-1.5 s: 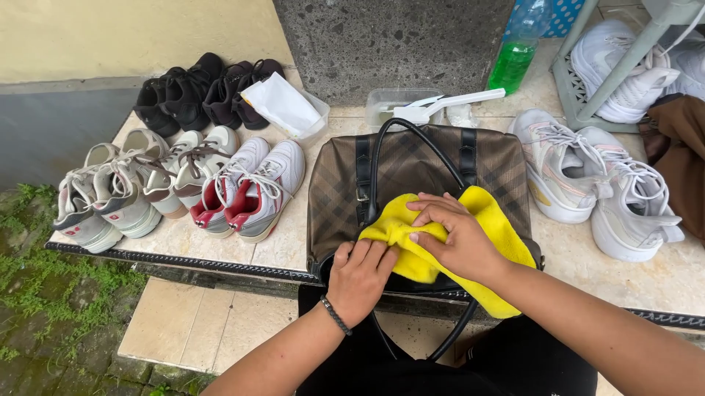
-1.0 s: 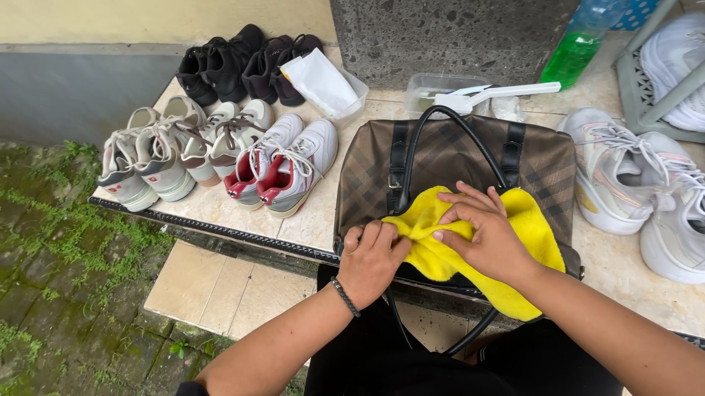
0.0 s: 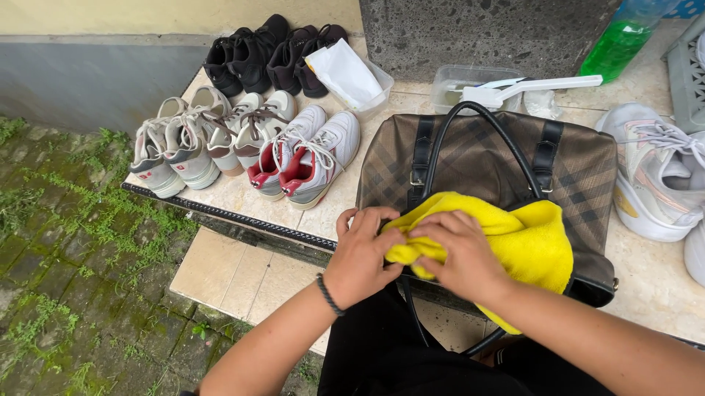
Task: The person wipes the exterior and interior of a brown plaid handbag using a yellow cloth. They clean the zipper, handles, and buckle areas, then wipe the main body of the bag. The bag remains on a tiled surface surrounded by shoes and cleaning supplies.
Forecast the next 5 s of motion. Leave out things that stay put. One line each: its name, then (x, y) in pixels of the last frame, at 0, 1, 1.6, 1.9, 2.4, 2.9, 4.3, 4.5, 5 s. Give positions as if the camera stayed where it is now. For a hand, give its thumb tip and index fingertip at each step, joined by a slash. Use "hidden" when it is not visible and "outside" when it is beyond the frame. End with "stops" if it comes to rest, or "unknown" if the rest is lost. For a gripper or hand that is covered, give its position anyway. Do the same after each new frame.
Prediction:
yellow and gray cloth: (496, 247) (493, 246) (503, 244) (524, 238) (511, 235) (523, 232) (550, 227) (550, 226) (590, 242)
left hand: (401, 260)/(399, 244) (385, 234)/(383, 231) (388, 232)/(384, 230) (384, 230)/(382, 228) (400, 236)/(398, 233) (393, 234)/(396, 233) (431, 251)/(434, 230) (450, 235)/(452, 232) (438, 206)/(440, 202)
right hand: (420, 260)/(412, 238) (424, 241)/(410, 219) (443, 228)/(413, 198) (493, 230)/(462, 199) (427, 241)/(423, 209) (501, 222)/(481, 203) (573, 240)/(563, 214) (569, 240)/(562, 217) (614, 263)/(602, 233)

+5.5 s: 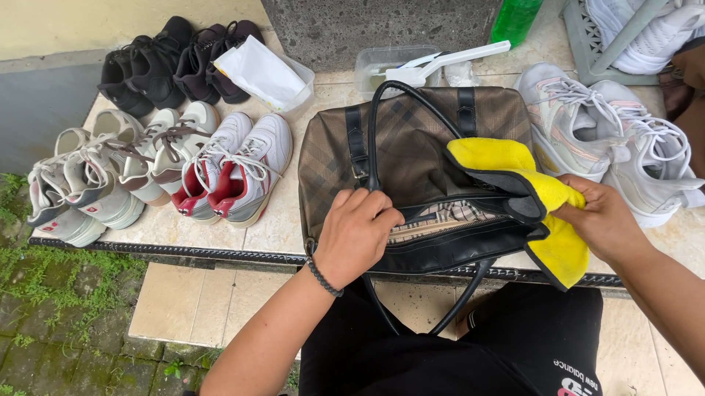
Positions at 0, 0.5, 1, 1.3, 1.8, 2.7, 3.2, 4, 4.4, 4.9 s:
yellow and gray cloth: (534, 204) (547, 195) (529, 193) (527, 188) (488, 224) (432, 259) (631, 258) (585, 242) stops
brown plaid handbag: (416, 179) (422, 181) (420, 178) (419, 172) (421, 172) (424, 165) (423, 167) (415, 169) stops
left hand: (383, 212)/(396, 222) (389, 253)/(395, 248) (401, 269)/(392, 246) (428, 259)/(416, 230) (420, 269)/(411, 227) (430, 199)/(441, 188) (419, 258)/(419, 228) (410, 264)/(396, 231) (408, 263)/(398, 225) (409, 260)/(398, 216)
right hand: (545, 207)/(539, 194) (539, 181)/(542, 170) (537, 194)/(539, 185) (534, 194)/(536, 190) (445, 262)/(431, 255) (391, 277)/(389, 274) (591, 219)/(607, 236) (499, 242)/(485, 210) (494, 232)/(489, 215) (512, 234)/(503, 230)

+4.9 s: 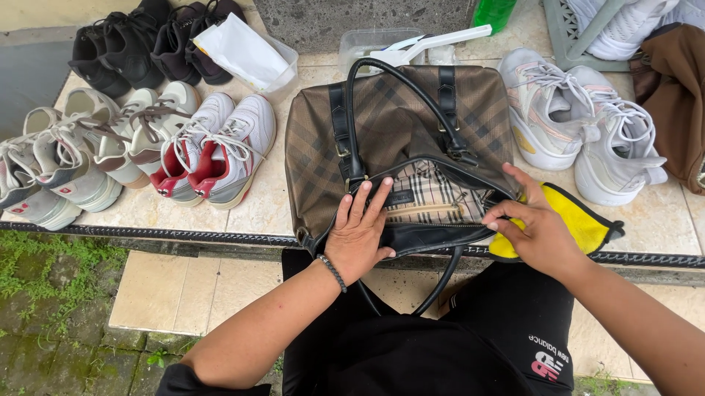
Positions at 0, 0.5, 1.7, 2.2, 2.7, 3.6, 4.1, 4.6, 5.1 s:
yellow and gray cloth: (566, 222) (566, 222) (566, 222) (587, 236) (540, 234) (440, 231) (453, 250) (482, 235) (459, 234)
brown plaid handbag: (401, 160) (399, 158) (391, 163) (385, 167) (384, 165) (387, 173) (387, 173) (389, 172) (383, 174)
left hand: (393, 251)/(381, 206) (359, 228)/(363, 253) (359, 217)/(364, 217) (352, 206)/(356, 214) (359, 203)/(360, 215) (373, 223)/(369, 223) (372, 222)/(371, 223) (374, 221)/(373, 224) (370, 216)/(369, 221)
right hand: (494, 223)/(485, 220) (512, 221)/(504, 222) (523, 215)/(524, 211) (631, 191)/(625, 180) unknown

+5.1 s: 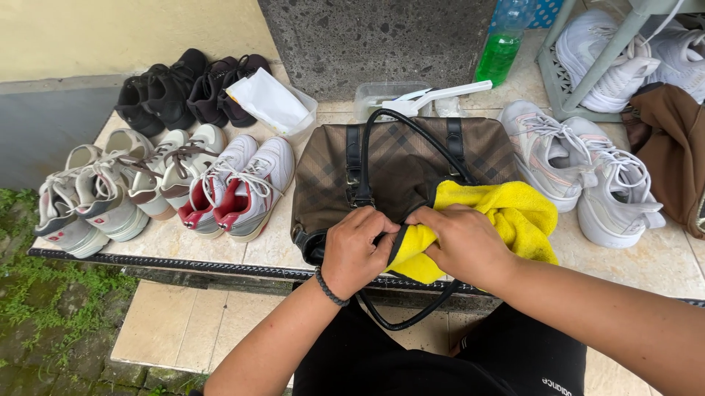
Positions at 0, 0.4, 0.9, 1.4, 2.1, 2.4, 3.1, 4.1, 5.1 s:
yellow and gray cloth: (479, 229) (491, 231) (527, 229) (517, 216) (563, 235) (559, 252) (422, 266) (515, 283) (476, 281)
brown plaid handbag: (403, 192) (406, 190) (406, 189) (403, 188) (404, 192) (409, 191) (412, 186) (413, 192) (418, 193)
left hand: (392, 230)/(392, 233) (394, 233)/(388, 235) (394, 233)/(382, 237) (399, 233)/(387, 238) (391, 231)/(380, 238) (395, 232)/(384, 238) (391, 240)/(387, 243) (408, 272)/(399, 278) (352, 273)/(356, 260)
right hand: (426, 243)/(415, 223) (464, 243)/(440, 225) (538, 232)/(525, 212) (425, 235)/(414, 214) (587, 213)/(599, 211) (597, 233)/(594, 216) (424, 239)/(423, 238) (553, 258)/(527, 251) (494, 278)/(486, 269)

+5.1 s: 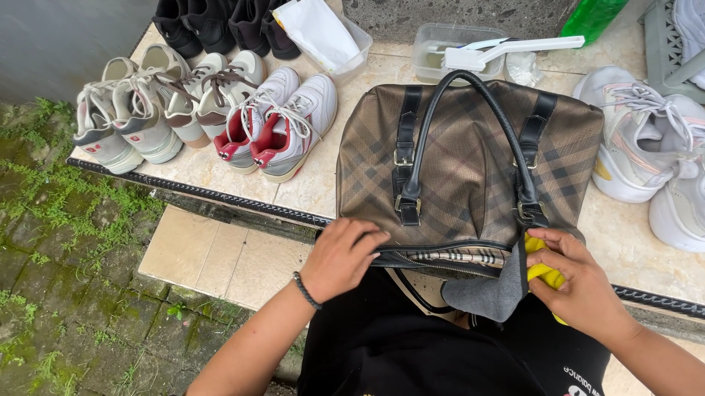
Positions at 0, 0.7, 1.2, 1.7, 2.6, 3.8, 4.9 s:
yellow and gray cloth: (509, 280) (468, 272) (466, 304) (648, 317) (580, 288) (580, 289) (650, 284)
brown plaid handbag: (465, 176) (469, 174) (473, 181) (467, 181) (460, 180) (462, 178) (452, 185)
left hand: (378, 252)/(385, 239) (380, 200)/(380, 195) (376, 192)/(376, 187) (369, 203)/(386, 213) (389, 214)/(390, 209) (339, 243)/(335, 263) (386, 272)/(376, 255)
right hand: (530, 281)/(523, 270) (475, 271)/(470, 250) (491, 284)/(473, 292) outside/(698, 214) (571, 245)/(570, 226) (573, 249)/(573, 229) (693, 184)/(680, 197)

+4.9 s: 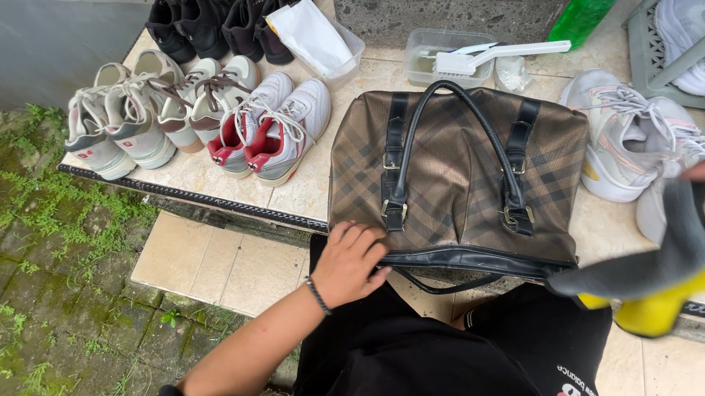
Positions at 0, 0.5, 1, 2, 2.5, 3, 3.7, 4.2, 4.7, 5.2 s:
yellow and gray cloth: (650, 275) (525, 232) (532, 220) (525, 250) (504, 210) (505, 221) (572, 232) (613, 261) (646, 266) (564, 242)
brown plaid handbag: (455, 181) (455, 186) (456, 190) (452, 196) stops
left hand: (391, 269)/(381, 252) (433, 264)/(441, 257) (474, 123)/(475, 88) (459, 112)/(463, 104) (457, 109)/(466, 101) (458, 112)/(463, 105) (470, 195)/(483, 188) (469, 247)/(480, 211) stops
right hand: (688, 177)/(676, 189) (468, 250)/(451, 236) (450, 203)/(454, 176) (461, 260)/(435, 257) (449, 201)/(432, 184) (470, 177)/(469, 159) (587, 215)/(593, 204) (622, 254)/(599, 239) (648, 230)/(623, 226) (524, 236)/(512, 218)

